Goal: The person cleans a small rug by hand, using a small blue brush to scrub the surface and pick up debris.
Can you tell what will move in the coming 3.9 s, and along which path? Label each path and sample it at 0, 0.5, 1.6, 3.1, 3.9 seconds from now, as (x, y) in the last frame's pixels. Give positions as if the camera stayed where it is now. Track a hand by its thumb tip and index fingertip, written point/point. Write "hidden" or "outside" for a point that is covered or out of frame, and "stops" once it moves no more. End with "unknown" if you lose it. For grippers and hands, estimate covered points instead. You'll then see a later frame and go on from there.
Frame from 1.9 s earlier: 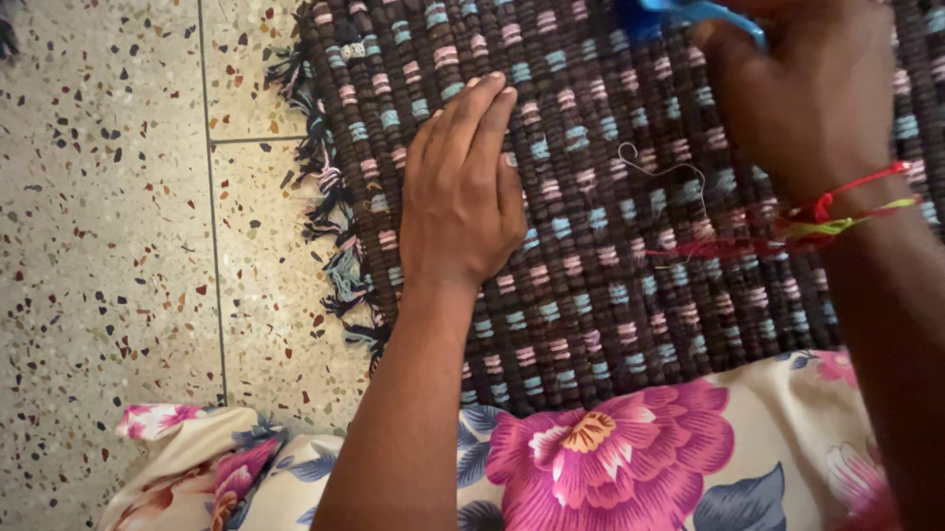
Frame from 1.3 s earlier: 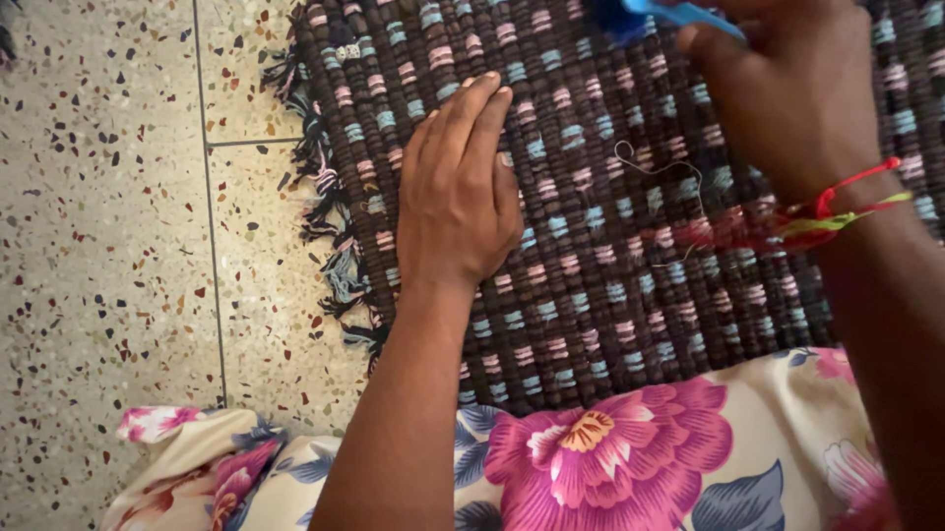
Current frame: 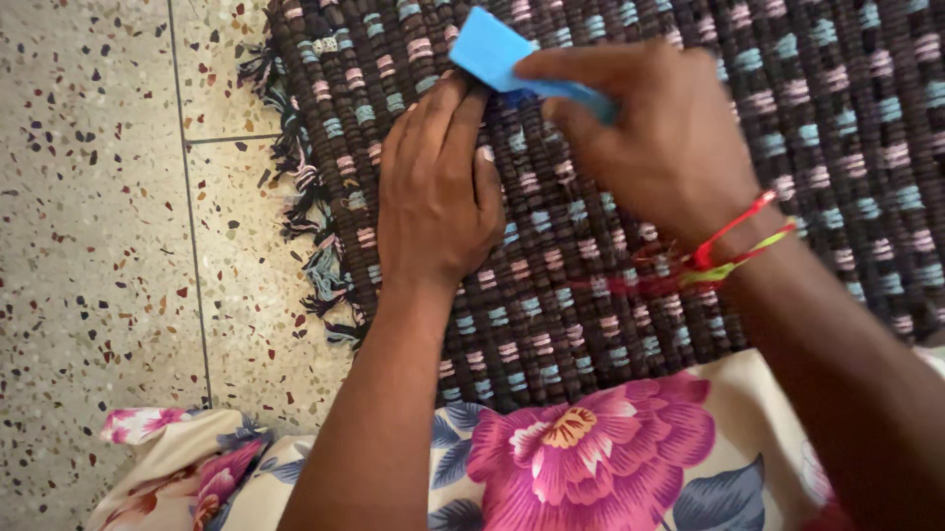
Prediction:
small blue brush: (523, 68) (548, 51) (544, 51) (518, 62) (571, 35)
right hand: (571, 100)/(550, 60) (584, 83)/(566, 39) (568, 87)/(552, 43) (561, 106)/(540, 56) (608, 66)/(586, 24)

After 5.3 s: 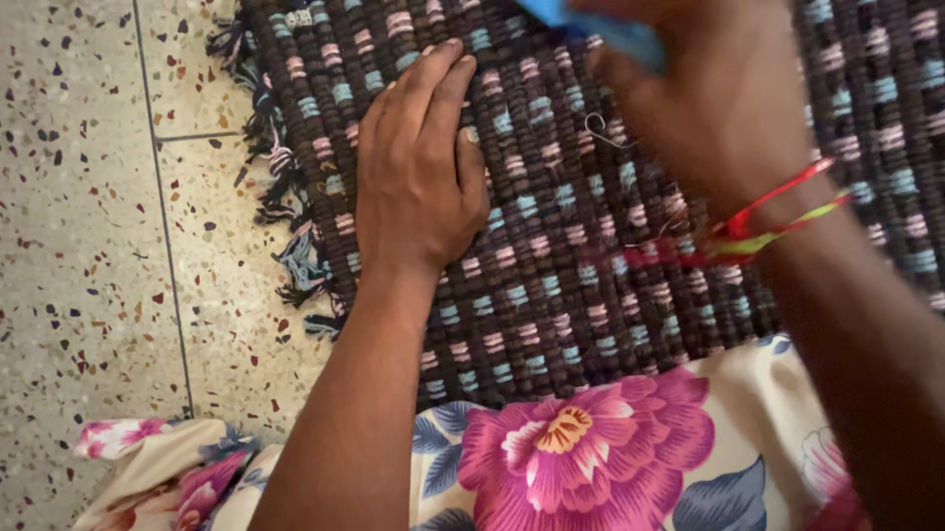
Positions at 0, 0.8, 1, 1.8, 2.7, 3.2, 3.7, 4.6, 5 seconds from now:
small blue brush: (585, 19) (551, 34) (602, 23) (603, 26) (517, 54) (527, 50) (539, 45) (539, 38) (593, 7)
right hand: (607, 52)/(602, 2) (586, 60)/(570, 14) (617, 37)/(618, 2) (607, 59)/(608, 20) (562, 90)/(533, 37) (576, 94)/(550, 48) (579, 80)/(557, 35) (591, 76)/(553, 26) (607, 39)/outside

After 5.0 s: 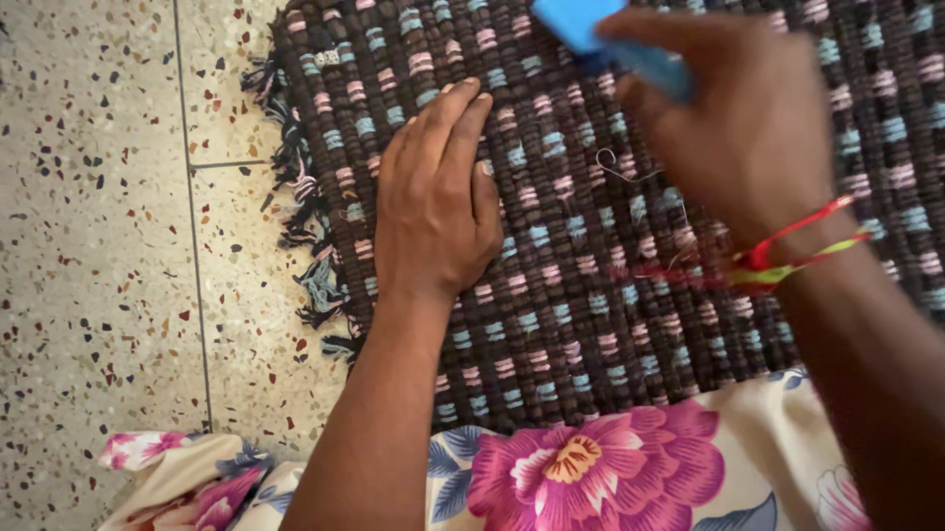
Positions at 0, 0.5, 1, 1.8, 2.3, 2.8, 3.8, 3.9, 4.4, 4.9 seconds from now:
small blue brush: (607, 41) (693, 15) (712, 12) (563, 60) (622, 29) hidden hidden hidden hidden hidden
right hand: (621, 72)/(615, 27) (701, 41)/outside (712, 28)/outside (617, 103)/(631, 48) (636, 72)/(676, 20) unknown

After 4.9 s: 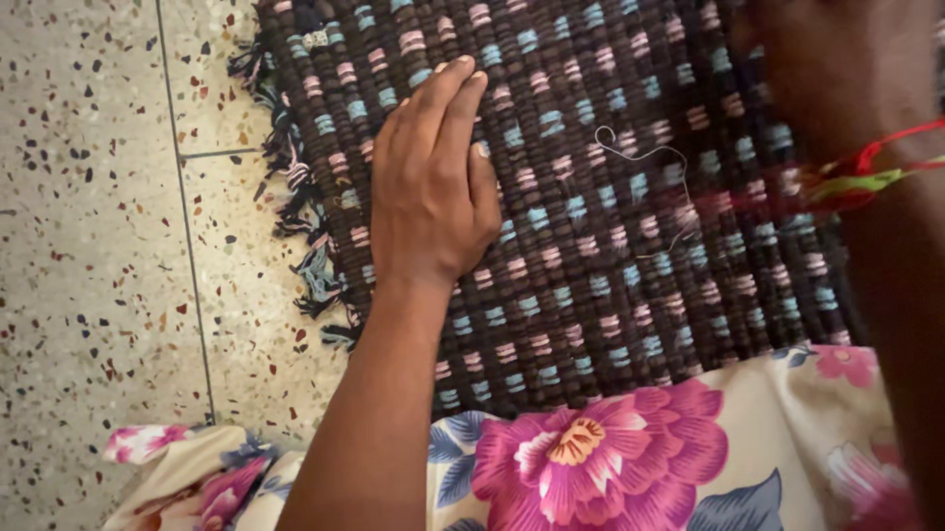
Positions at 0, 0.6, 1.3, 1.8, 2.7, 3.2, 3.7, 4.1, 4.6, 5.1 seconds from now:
small blue brush: hidden hidden (556, 29) (621, 15) (469, 124) (482, 124) (511, 103) (641, 27) (642, 27) (626, 29)
dark woven rug with pink and blue checks: (602, 174) (602, 174) (602, 174) (602, 174) (556, 196) (587, 181) stops
left hand: (475, 149)/(474, 75) (471, 147)/(473, 74) (468, 147)/(471, 76) (470, 147)/(472, 75) (391, 192)/(363, 132) (452, 182)/(420, 117) (467, 190)/(433, 120) (475, 192)/(454, 113) stops
right hand: outside/(711, 7) outside/(712, 2) (595, 77)/(600, 22) (639, 47)/(635, 13) (545, 169)/(522, 132) (546, 165)/(525, 122) (561, 145)/(553, 100) (648, 66)/(652, 25) (643, 70)/(649, 21) (650, 85)/(649, 43)

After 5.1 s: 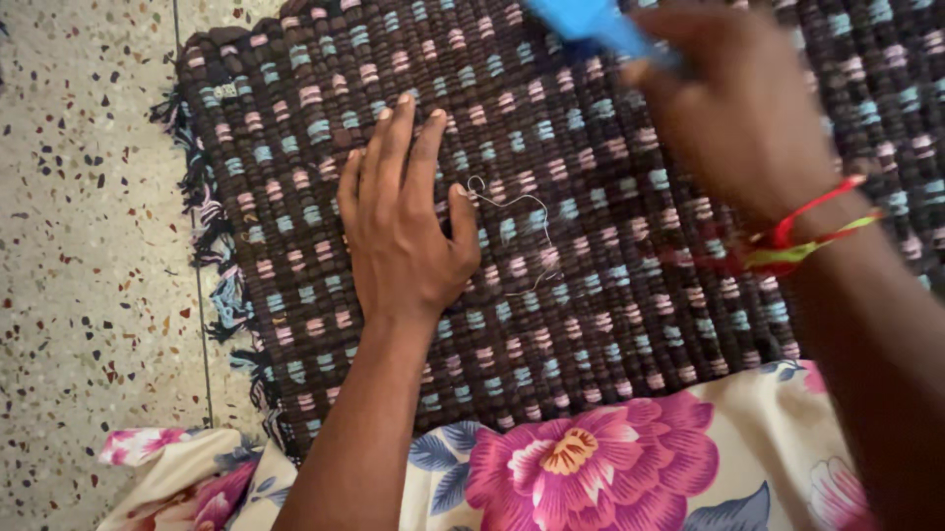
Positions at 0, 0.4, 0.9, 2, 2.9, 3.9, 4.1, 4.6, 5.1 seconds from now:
small blue brush: (602, 27) (610, 30) (657, 21) (589, 43) (482, 119) (511, 148) (518, 152) (495, 166) (500, 137)
left hand: (451, 188)/(427, 115) (442, 184)/(421, 117) (441, 182)/(421, 114) (438, 179)/(422, 114) stops
right hand: (628, 84)/(626, 41) (637, 67)/(629, 26) (634, 57)/(633, 15) (626, 79)/(623, 63) (534, 154)/(545, 161) (559, 165)/(616, 199) (577, 164)/(620, 192) (554, 170)/(603, 207) (554, 149)/(591, 166)

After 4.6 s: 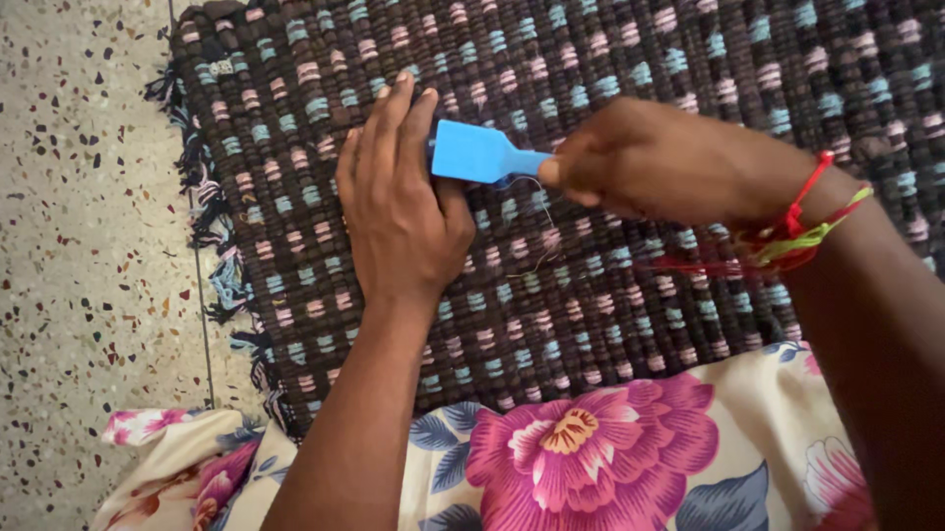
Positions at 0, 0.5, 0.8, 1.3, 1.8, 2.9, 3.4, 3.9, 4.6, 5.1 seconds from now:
small blue brush: (496, 156) (501, 127) (498, 142) (492, 140) (494, 139) (491, 127) (488, 140) (487, 141) (487, 145) (486, 136)
left hand: (436, 164)/(421, 96) (433, 166)/(419, 96) (432, 168)/(422, 95) (433, 171)/(420, 94) (430, 165)/(418, 96) (427, 161)/(407, 88) (428, 168)/(414, 85) (447, 187)/(412, 88) (476, 185)/(430, 85) (473, 165)/(422, 94)
right hand: (556, 161)/(606, 198) (556, 139)/(594, 157) (547, 155)/(547, 164) (535, 159)/(538, 167) (535, 157)/(537, 163) (537, 148)/(494, 83) (532, 162)/(490, 99) (536, 162)/(494, 102) (532, 164)/(490, 104) (532, 157)/(491, 96)

